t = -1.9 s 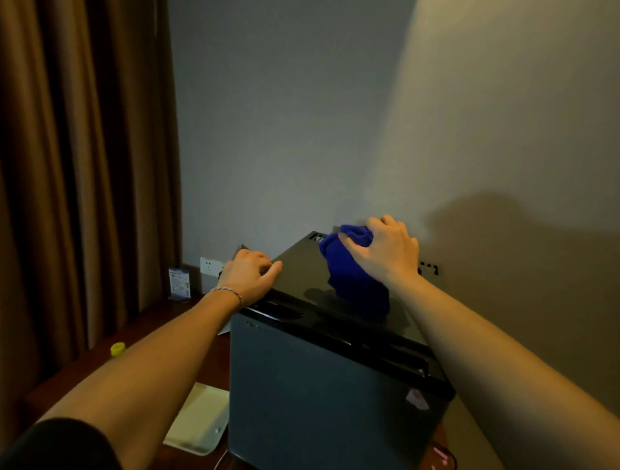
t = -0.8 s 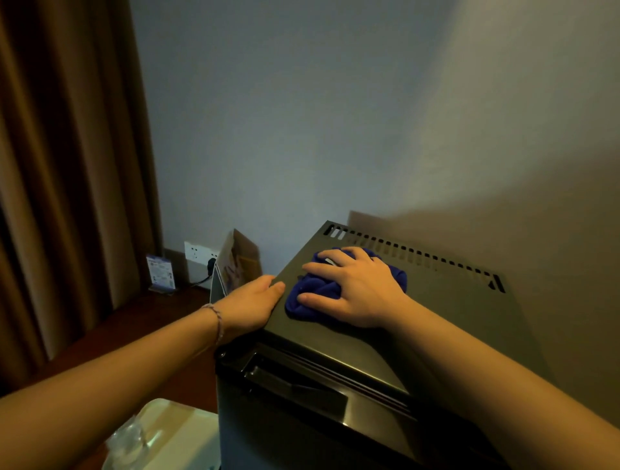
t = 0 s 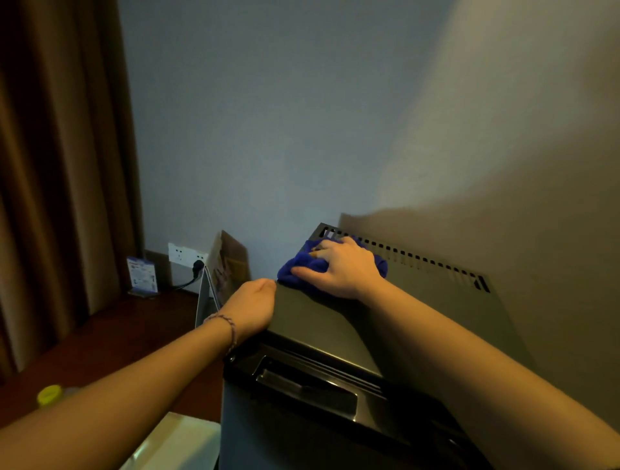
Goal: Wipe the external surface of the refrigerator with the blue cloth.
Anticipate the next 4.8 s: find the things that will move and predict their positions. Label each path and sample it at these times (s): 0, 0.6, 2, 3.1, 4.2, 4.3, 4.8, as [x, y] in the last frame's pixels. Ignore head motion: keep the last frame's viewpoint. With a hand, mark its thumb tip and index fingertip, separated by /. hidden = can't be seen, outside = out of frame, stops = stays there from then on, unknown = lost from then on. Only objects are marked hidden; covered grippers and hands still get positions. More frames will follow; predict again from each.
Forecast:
blue cloth: [329, 263] [315, 300] [326, 273] [335, 233] [407, 289] [405, 280] [399, 255]
left hand: [269, 278]/[276, 295] [266, 257]/[306, 294] [288, 288]/[291, 307] [285, 282]/[295, 295] [342, 287]/[333, 260] [342, 287]/[336, 262] [346, 288]/[349, 265]
right hand: [293, 267]/[304, 266] [260, 311]/[267, 287] [282, 278]/[297, 262] [304, 227]/[323, 238] [369, 291]/[369, 272] [370, 281]/[368, 265] [367, 250]/[373, 249]

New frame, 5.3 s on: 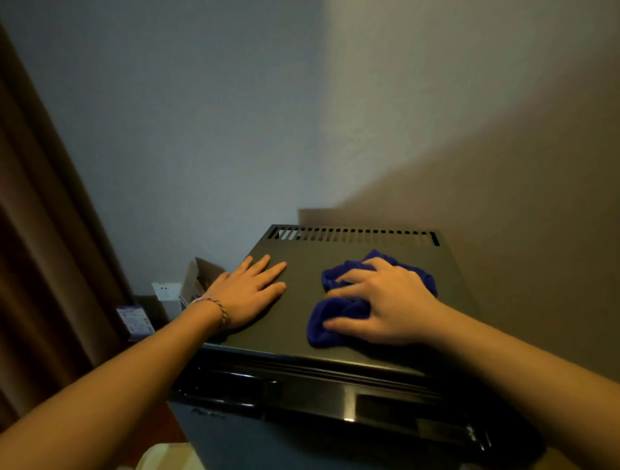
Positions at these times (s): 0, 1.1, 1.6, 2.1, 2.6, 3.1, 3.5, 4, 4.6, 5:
blue cloth: [366, 298] [400, 240] [437, 301] [450, 310] [421, 244] [428, 268] [442, 290] [445, 251] [457, 251] [497, 334]
left hand: [284, 282]/[285, 259] [340, 288]/[329, 260] [343, 290]/[331, 263] [356, 298]/[338, 268] [349, 300]/[339, 267] [350, 300]/[341, 267] [374, 290]/[362, 261] [454, 273]/[417, 249] [464, 277]/[421, 250] [472, 279]/[424, 251]
right hand: [324, 323]/[320, 296] [361, 242]/[372, 238] [388, 319]/[384, 294] [401, 323]/[394, 295] [378, 242]/[392, 241] [385, 268]/[397, 263] [401, 291]/[405, 271] [433, 233]/[434, 234] [461, 239]/[444, 254] [508, 328]/[473, 327]

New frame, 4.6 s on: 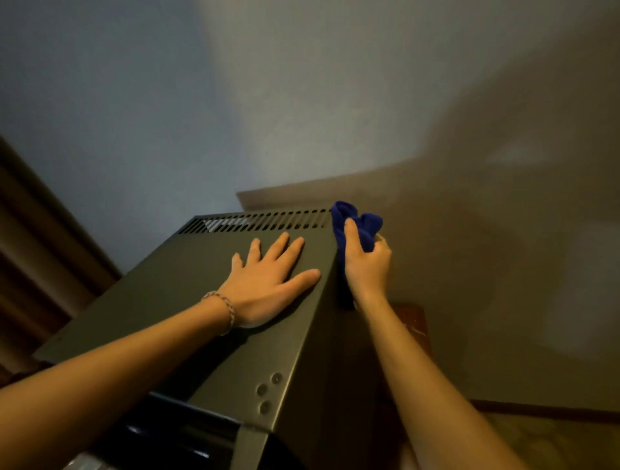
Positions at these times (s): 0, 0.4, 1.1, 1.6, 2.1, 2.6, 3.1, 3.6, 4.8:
blue cloth: [356, 231] [340, 343] [360, 238] [376, 288] [363, 389] [326, 419] [317, 457] [350, 311] [358, 378]
left hand: [318, 272]/[303, 236] [318, 276]/[304, 237] [310, 268]/[306, 235] [312, 268]/[308, 233] [311, 272]/[305, 240] [274, 366]/[285, 305] [278, 359]/[288, 306] [322, 282]/[319, 251] [338, 278]/[332, 238]
right hand: [349, 219]/[352, 233] [333, 341]/[327, 332] [357, 221]/[354, 242] [371, 278]/[366, 298] [356, 379]/[349, 385] [318, 412]/[324, 379] [290, 451]/[302, 418] [335, 296]/[334, 310] [347, 378]/[347, 366]

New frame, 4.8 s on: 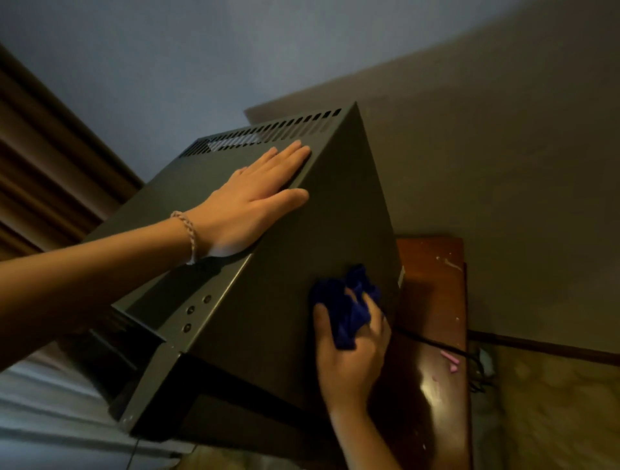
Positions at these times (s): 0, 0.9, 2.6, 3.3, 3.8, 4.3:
blue cloth: [345, 307] [401, 240] [372, 310] [303, 369] [192, 465] [73, 464]
left hand: [305, 191]/[310, 143] [304, 191]/[309, 144] [303, 197]/[310, 148] [299, 190]/[303, 151] [165, 285]/[197, 232] outside/[85, 268]
right hand: [326, 306]/[339, 294] [394, 227]/[394, 244] [355, 304]/[367, 298] unknown

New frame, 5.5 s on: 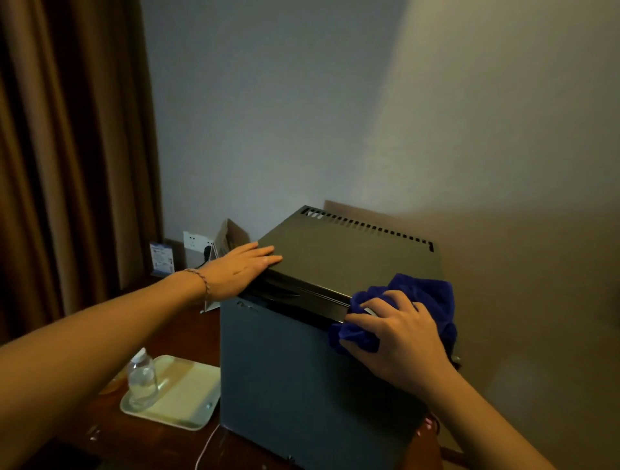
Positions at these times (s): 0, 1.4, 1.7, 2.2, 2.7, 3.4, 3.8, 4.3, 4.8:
blue cloth: [399, 315] [277, 283] [285, 284] [332, 303] [296, 289] [387, 333] [382, 327] [438, 346] [416, 336]
left hand: [262, 263]/[279, 252] [260, 257]/[274, 249] [259, 260]/[274, 253] [260, 251]/[278, 254] [258, 270]/[277, 249] [258, 258]/[277, 250] [272, 268]/[273, 246] [267, 269]/[247, 265] [266, 269]/[248, 270]
right hand: [344, 344]/[346, 323] [233, 301]/[238, 278] [241, 299]/[251, 288] [292, 313]/[299, 299] [253, 304]/[263, 290] [362, 339]/[367, 316] [341, 335]/[343, 317] [387, 354]/[396, 345] [360, 343]/[370, 333]

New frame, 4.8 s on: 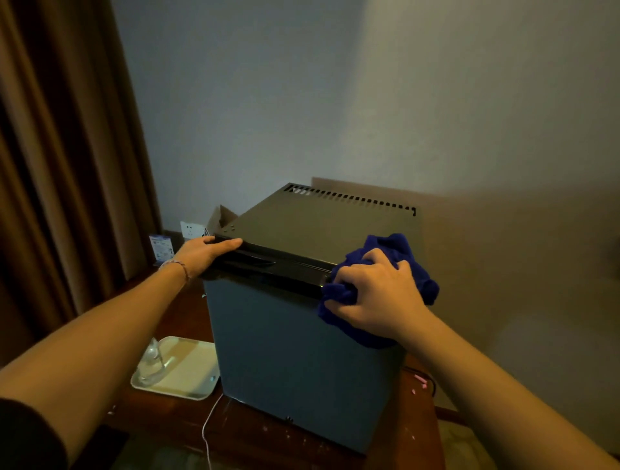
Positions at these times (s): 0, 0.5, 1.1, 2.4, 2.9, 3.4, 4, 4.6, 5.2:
blue cloth: [378, 289] [402, 295] [401, 297] [327, 405] [345, 408] [363, 412] [386, 431] [372, 431] [401, 375]
left hand: [241, 241]/[229, 246] [242, 242]/[230, 248] [239, 240]/[230, 245] [220, 326]/[224, 299] [223, 333]/[224, 325] [221, 341]/[225, 336] [221, 344]/[226, 336] [222, 343]/[227, 334] [221, 343]/[226, 329]
right hand: [324, 298]/[336, 290] [348, 305]/[367, 302] [353, 303]/[372, 303] [287, 385]/[303, 365] unknown

